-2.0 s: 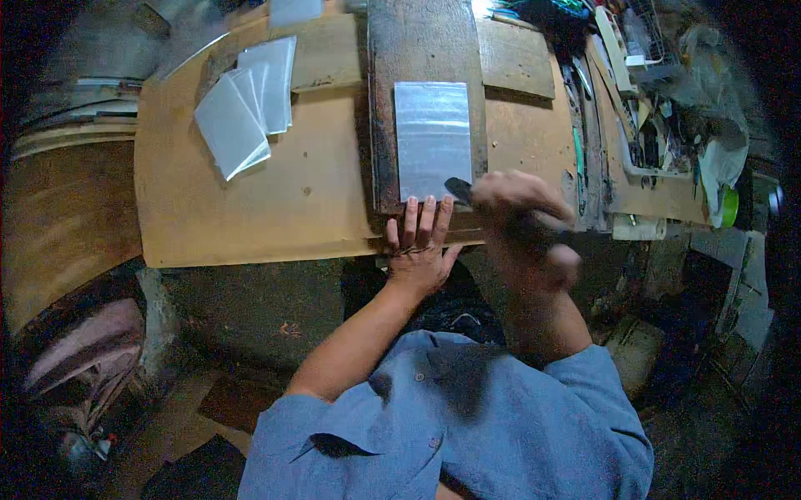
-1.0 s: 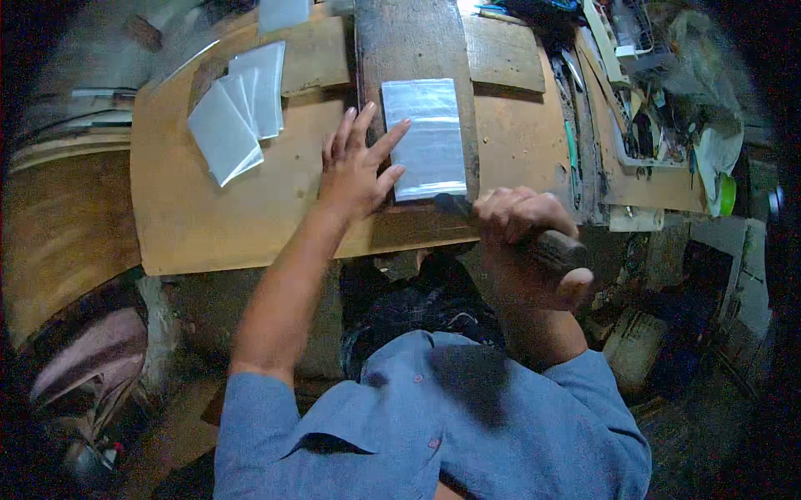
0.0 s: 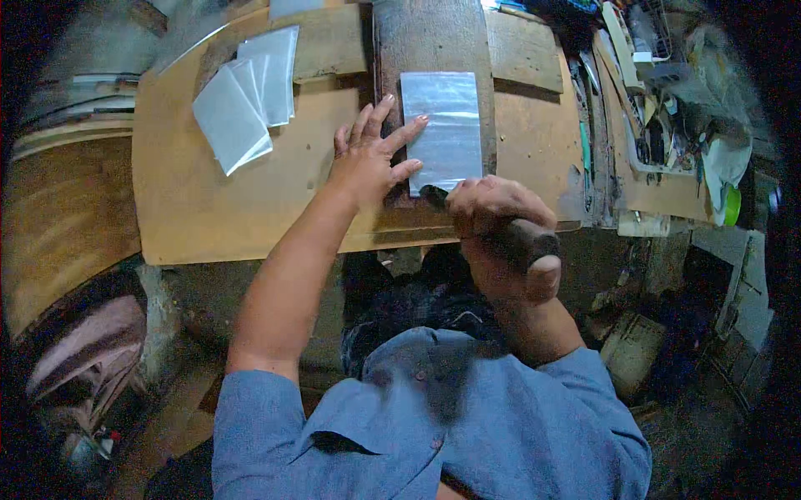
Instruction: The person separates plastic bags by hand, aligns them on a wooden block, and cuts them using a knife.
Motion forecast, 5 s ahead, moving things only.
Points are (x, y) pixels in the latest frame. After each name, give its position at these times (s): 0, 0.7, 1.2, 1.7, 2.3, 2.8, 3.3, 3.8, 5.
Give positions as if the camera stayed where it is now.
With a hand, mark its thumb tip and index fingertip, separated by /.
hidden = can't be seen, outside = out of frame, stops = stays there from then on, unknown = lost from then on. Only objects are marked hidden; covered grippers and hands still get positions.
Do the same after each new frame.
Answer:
knife with dark wooden handle: (488, 221) (561, 228) (567, 230) (501, 226) (579, 231) (578, 171) (567, 91) (525, 147) (504, 39)
right hand: (554, 283)/(479, 216) (629, 285)/(564, 222) (635, 313)/(570, 235) (577, 298)/(495, 223) (654, 307)/(594, 232) (651, 221)/(581, 158) (647, 127)/(581, 63) (638, 215)/(540, 157) (608, 62)/(498, 20)

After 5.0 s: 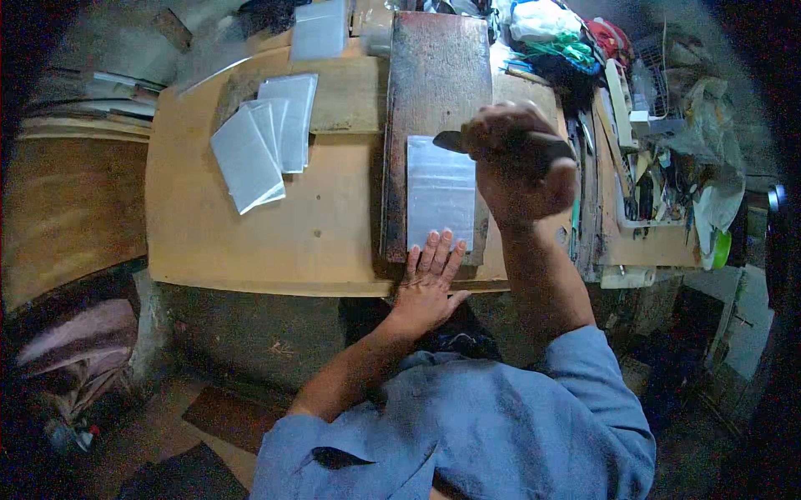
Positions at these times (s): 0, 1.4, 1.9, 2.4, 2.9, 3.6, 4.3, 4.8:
knife with dark wooden handle: (498, 147) (512, 144) (540, 239) (539, 226) (539, 224) (510, 207) (517, 204) (525, 220)
flat stack of clear plastic bags: (441, 192) (441, 192) (433, 198) (382, 195) (248, 158) (261, 143) stops
left hand: (467, 295)/(461, 244) (466, 295)/(461, 246) (429, 236)/(378, 201) (350, 222)/(345, 216) (266, 219)/(234, 215) (248, 218)/(222, 213) (280, 170)/(246, 149) (240, 183)/(213, 163)
right hand: (585, 174)/(496, 124) (571, 163)/(507, 115) (527, 256)/(536, 242) (523, 237)/(528, 232) (526, 231)/(539, 227) (505, 207)/(524, 189) (503, 203)/(525, 187) (494, 175)/(511, 147)

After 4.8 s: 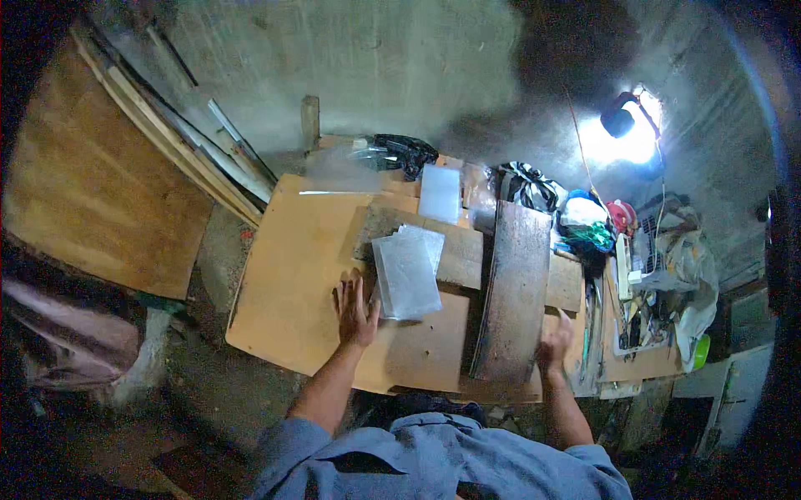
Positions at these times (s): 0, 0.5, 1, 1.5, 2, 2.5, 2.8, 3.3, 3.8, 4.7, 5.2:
bundle of translucent plastic bags: (441, 194) (441, 194) (441, 194) (443, 197) (462, 176) (558, 337) (566, 355) (534, 385) (534, 396) (530, 396) (552, 396)
left hand: (379, 301)/(357, 276) (387, 302)/(369, 277) (381, 299)/(365, 272) (381, 298)/(364, 266) (381, 301)/(365, 272) (390, 305)/(367, 280) (499, 379)/(502, 372) (540, 390)/(538, 376) (541, 395)/(536, 384) (527, 391)/(529, 378) (522, 397)/(529, 390)
right hand: (547, 326)/(560, 309) (422, 282)/(420, 283) (450, 203)/(457, 188) (442, 182)/(443, 163) (476, 173)/(482, 168) (557, 338)/(557, 328) (572, 361)/(571, 352) (571, 394)/(559, 389) (596, 406)/(589, 392) (552, 436)/(556, 428) (576, 407)/(579, 403)

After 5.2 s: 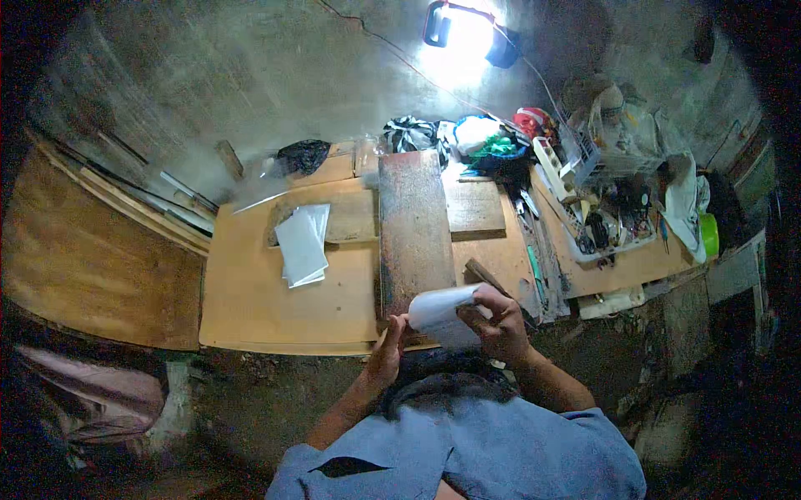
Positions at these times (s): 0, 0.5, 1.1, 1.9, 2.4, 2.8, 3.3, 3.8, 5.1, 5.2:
bundle of translucent plastic bags: (447, 312) (438, 324) (410, 306) (391, 310) (387, 311) (384, 316) (382, 318) (382, 319) (377, 322) (376, 323)
left hand: (391, 314)/(423, 313) (429, 312)/(437, 311) (354, 294)/(373, 280) (318, 306)/(340, 284) (312, 317)/(333, 291) (306, 320)/(324, 295) (303, 324)/(323, 295) stops
right hand: (460, 313)/(465, 307) (449, 319)/(450, 302) (456, 325)/(463, 302) (458, 324)/(460, 300) (446, 342)/(451, 332) (457, 351)/(444, 344) (443, 333)/(451, 299) (435, 340)/(446, 318) (456, 364)/(436, 357) (452, 371)/(434, 362)

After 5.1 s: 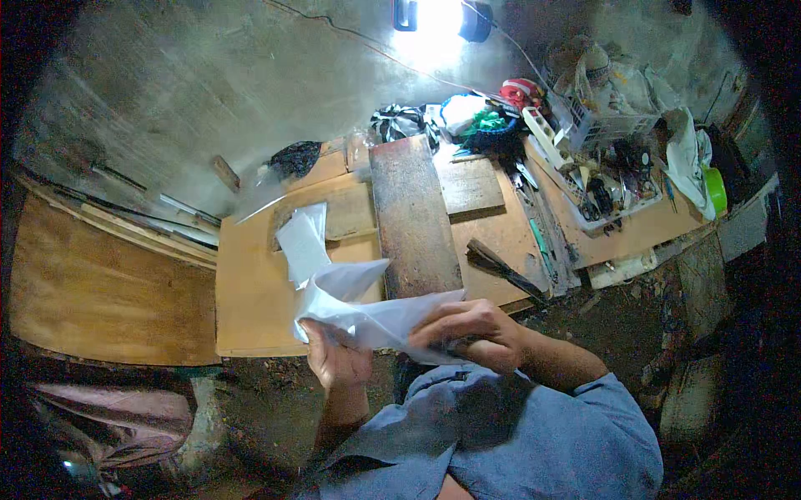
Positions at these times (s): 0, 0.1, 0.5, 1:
left hand: (299, 326)/(314, 294) (296, 325)/(313, 293) (298, 328)/(316, 293) (319, 328)/(325, 308)
right hand: (450, 350)/(429, 344) (447, 357)/(427, 349) (428, 330)/(424, 303) (430, 325)/(438, 288)

